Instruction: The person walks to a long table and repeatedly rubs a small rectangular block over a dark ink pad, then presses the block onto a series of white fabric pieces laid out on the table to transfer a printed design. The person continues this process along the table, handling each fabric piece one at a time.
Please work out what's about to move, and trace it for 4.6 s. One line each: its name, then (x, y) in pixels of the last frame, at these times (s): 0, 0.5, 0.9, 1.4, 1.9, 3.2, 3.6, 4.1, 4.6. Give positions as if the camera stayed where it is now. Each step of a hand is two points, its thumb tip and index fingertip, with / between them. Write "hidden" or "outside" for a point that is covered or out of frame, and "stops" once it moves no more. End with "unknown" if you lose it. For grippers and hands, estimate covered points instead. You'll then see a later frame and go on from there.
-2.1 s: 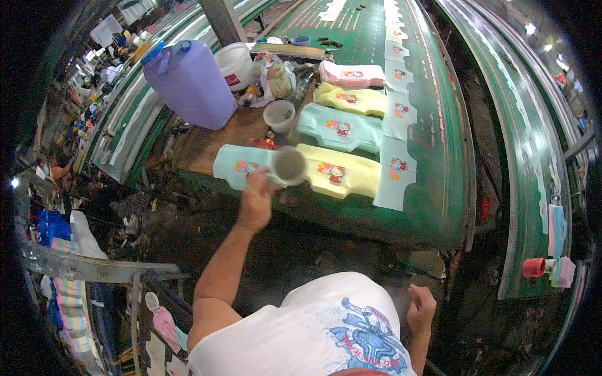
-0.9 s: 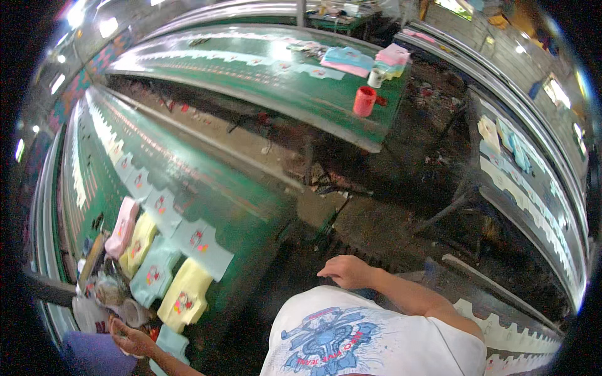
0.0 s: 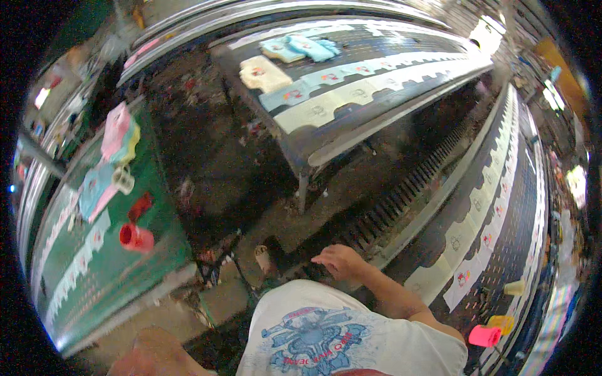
left hand: (203, 341)/(196, 353) (181, 192)/(179, 184) (180, 161)/(178, 157) (188, 116)/(188, 109) (179, 93)/(182, 88) (139, 82)/(137, 80) (118, 102)/(116, 100) (94, 113)/(93, 111) (96, 100)/(97, 98)
right hand: (324, 263)/(313, 260) (281, 207)/(268, 197) (265, 178)/(253, 174) (243, 114)/(235, 112) (224, 79)/(216, 78) (151, 62)/(148, 64) (131, 75)/(128, 77) (106, 91)/(102, 94) (110, 86)/(109, 88)

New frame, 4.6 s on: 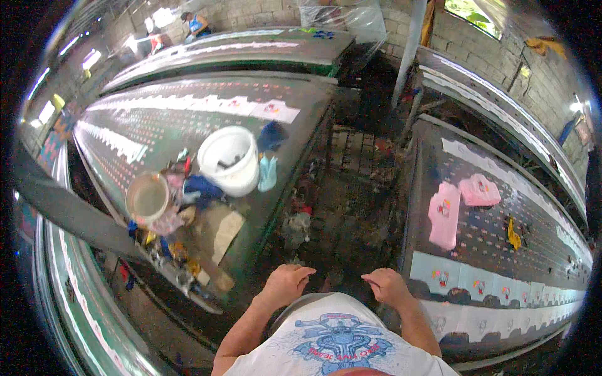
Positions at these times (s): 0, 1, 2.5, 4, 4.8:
left hand: (307, 280)/(313, 271) (358, 109)/(363, 102) (428, 91)/(432, 93) (520, 147)/(522, 150) (548, 168)/(549, 168)
right hand: (370, 282)/(363, 277) (385, 139)/(382, 137) (435, 115)/(436, 116) (521, 162)/(522, 162) (555, 179)/(556, 175)

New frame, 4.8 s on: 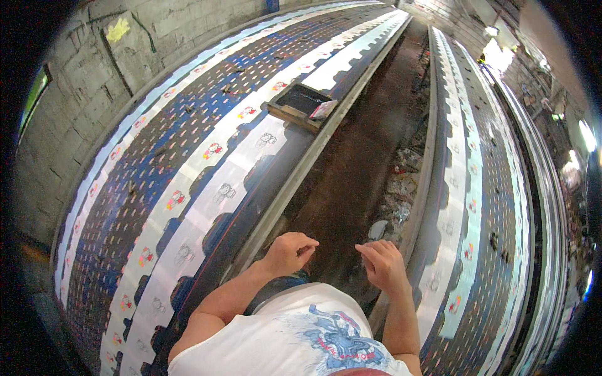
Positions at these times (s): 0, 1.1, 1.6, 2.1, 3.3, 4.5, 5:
wooden screen-printing frame with black ink: (301, 105) (301, 105) (303, 106) (317, 89) (326, 83) (334, 69) (344, 61)
small squeegee with red stripe: (323, 110) (323, 110) (323, 117) (336, 99) (318, 78) (349, 77) (357, 68)
left hand: (312, 250)/(316, 243) (301, 133)/(280, 132) (300, 134)/(275, 134) (316, 111)/(293, 108) (321, 99)/(304, 100) (334, 91)/(313, 86) (344, 80)/(326, 77)
right hand: (366, 257)/(359, 247) (359, 116)/(351, 111) (337, 110)/(329, 104) (347, 96)/(339, 93) (324, 75)/(318, 76) (357, 81)/(349, 77) (365, 70)/(359, 68)

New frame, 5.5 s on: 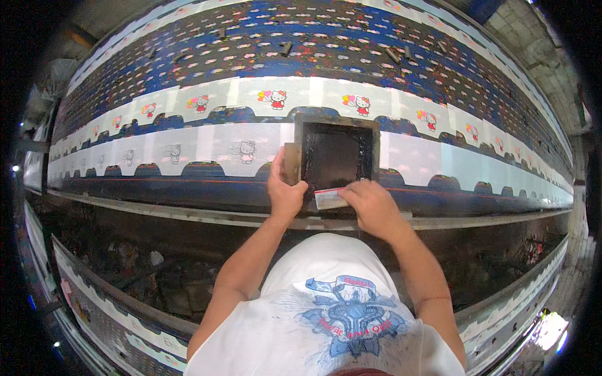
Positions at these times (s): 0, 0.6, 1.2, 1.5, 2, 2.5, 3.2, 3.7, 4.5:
wooden screen-printing frame with black ink: (336, 166) (338, 167) (333, 162) (370, 164) (417, 172) (413, 171) (409, 169) (396, 169) (391, 162)
small squeegee with red stripe: (335, 197) (336, 146) (329, 199) (367, 203) (412, 205) (418, 190) (412, 190) (391, 200) (386, 196)
left hand: (303, 182)/(283, 148) (305, 174)/(285, 147) (302, 180)/(281, 144) (337, 185)/(316, 147) (384, 187)/(368, 152) (387, 184)/(369, 152) (381, 176)/(369, 152) (369, 169)/(356, 144) (369, 169)/(355, 144)
right hand: (355, 204)/(343, 193) (359, 158)/(341, 144) (345, 211)/(337, 197) (383, 215)/(377, 202) (423, 216)/(419, 204) (432, 192)/(424, 186) (420, 199)/(414, 187) (448, 220)/(455, 206) (467, 251)/(473, 243)

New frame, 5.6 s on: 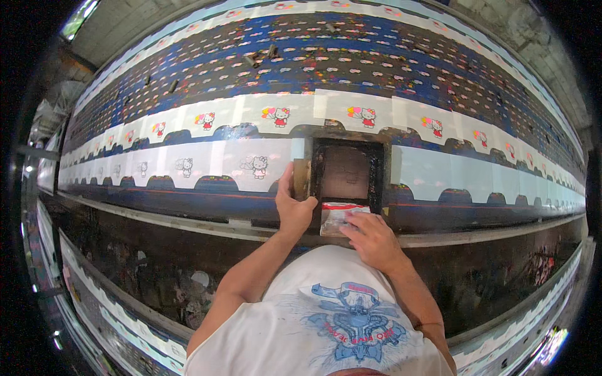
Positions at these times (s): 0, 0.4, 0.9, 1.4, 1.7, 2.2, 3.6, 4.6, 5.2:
wooden screen-printing frame with black ink: (346, 180) (349, 177) (351, 180) (346, 177) (353, 176) (425, 182) (421, 183) (478, 189) (474, 187)
small squeegee with red stripe: (343, 218) (346, 212) (349, 149) (341, 212) (350, 214) (421, 217) (423, 206) (477, 217) (478, 203)
left hand: (311, 198)/(290, 161) (317, 192)/(296, 159) (317, 186)/(300, 159) (317, 192)/(296, 159) (320, 197)/(298, 160) (392, 201)/(375, 164) (396, 193)/(378, 165) (452, 202)/(443, 172) (455, 201)/(444, 170)
right hand: (353, 241)/(344, 229) (357, 221)/(349, 210) (367, 156)/(350, 145) (353, 224)/(342, 208) (370, 228)/(360, 212) (436, 229)/(429, 215) (434, 216)/(424, 203) (483, 227)/(482, 217) (488, 204)/(481, 197)

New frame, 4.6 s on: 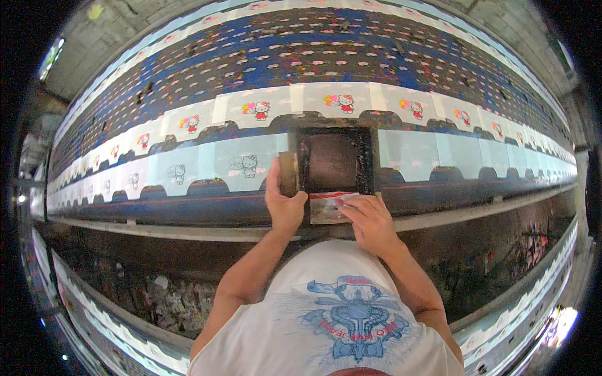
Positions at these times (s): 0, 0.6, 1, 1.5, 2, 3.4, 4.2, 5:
wooden screen-printing frame with black ink: (335, 170) (338, 169) (338, 174) (335, 170) (376, 165) (410, 171) (411, 170) (468, 167)
small squeegee with red stripe: (333, 208) (339, 189) (333, 147) (337, 205) (379, 204) (410, 160) (416, 203) (470, 195)
left hand: (299, 192)/(276, 159) (307, 190)/(282, 156) (304, 184)/(284, 158) (306, 188)/(282, 159) (342, 190)/(319, 155) (383, 179)/(363, 155) (387, 184)/(367, 152) (444, 179)/(431, 151)
right hand: (350, 220)/(341, 207) (359, 189)/(345, 181) (355, 154)/(335, 143) (351, 218)/(337, 202) (397, 216)/(388, 201) (429, 166)/(415, 156) (444, 208)/(449, 193) (474, 211)/(474, 198)

